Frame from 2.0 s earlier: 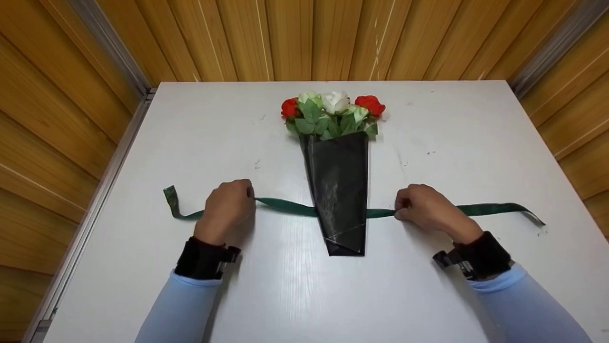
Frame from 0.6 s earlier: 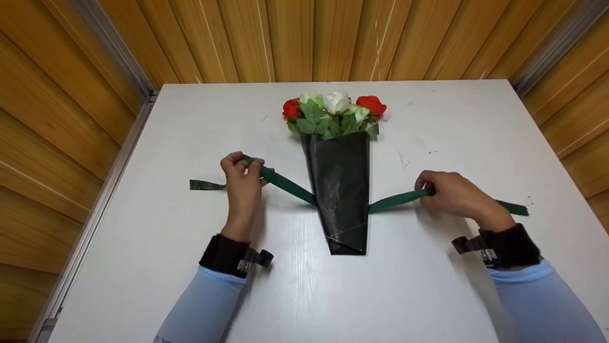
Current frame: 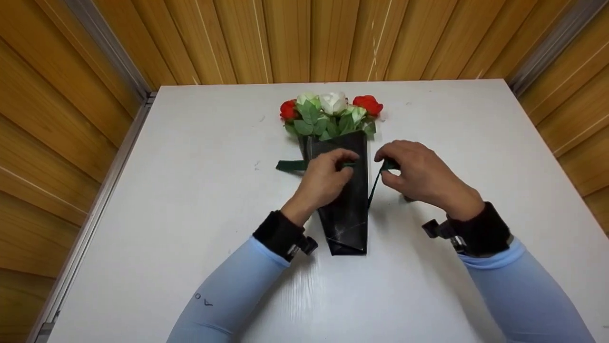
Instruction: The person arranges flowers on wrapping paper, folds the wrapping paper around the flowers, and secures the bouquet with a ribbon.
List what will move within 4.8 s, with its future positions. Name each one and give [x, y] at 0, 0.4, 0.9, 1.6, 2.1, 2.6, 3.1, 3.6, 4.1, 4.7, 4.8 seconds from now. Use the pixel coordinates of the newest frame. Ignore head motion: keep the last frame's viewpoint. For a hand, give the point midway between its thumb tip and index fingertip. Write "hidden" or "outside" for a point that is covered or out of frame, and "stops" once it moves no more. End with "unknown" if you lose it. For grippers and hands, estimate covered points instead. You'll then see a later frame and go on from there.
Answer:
dark green ribbon: [346, 191] [362, 174] [363, 176] [344, 172] [342, 179] [343, 189] [348, 186] [342, 200] [340, 204] stops
left hand: [359, 166] [378, 181] [368, 185] [350, 168] [342, 170] [342, 181] [342, 187] [301, 205] [267, 214] [287, 211] [302, 214]
right hand: [388, 170] [377, 161] [369, 138] [351, 177] [350, 183] [365, 193] [366, 194] [394, 207] [405, 204] [391, 203] [381, 205]

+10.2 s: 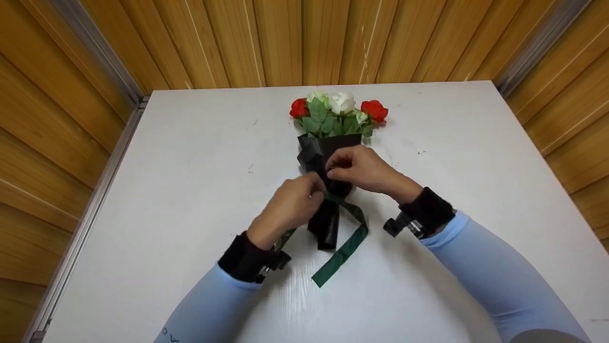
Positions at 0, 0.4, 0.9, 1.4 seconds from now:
right hand: [332, 176] [341, 189] [344, 198] [339, 197]

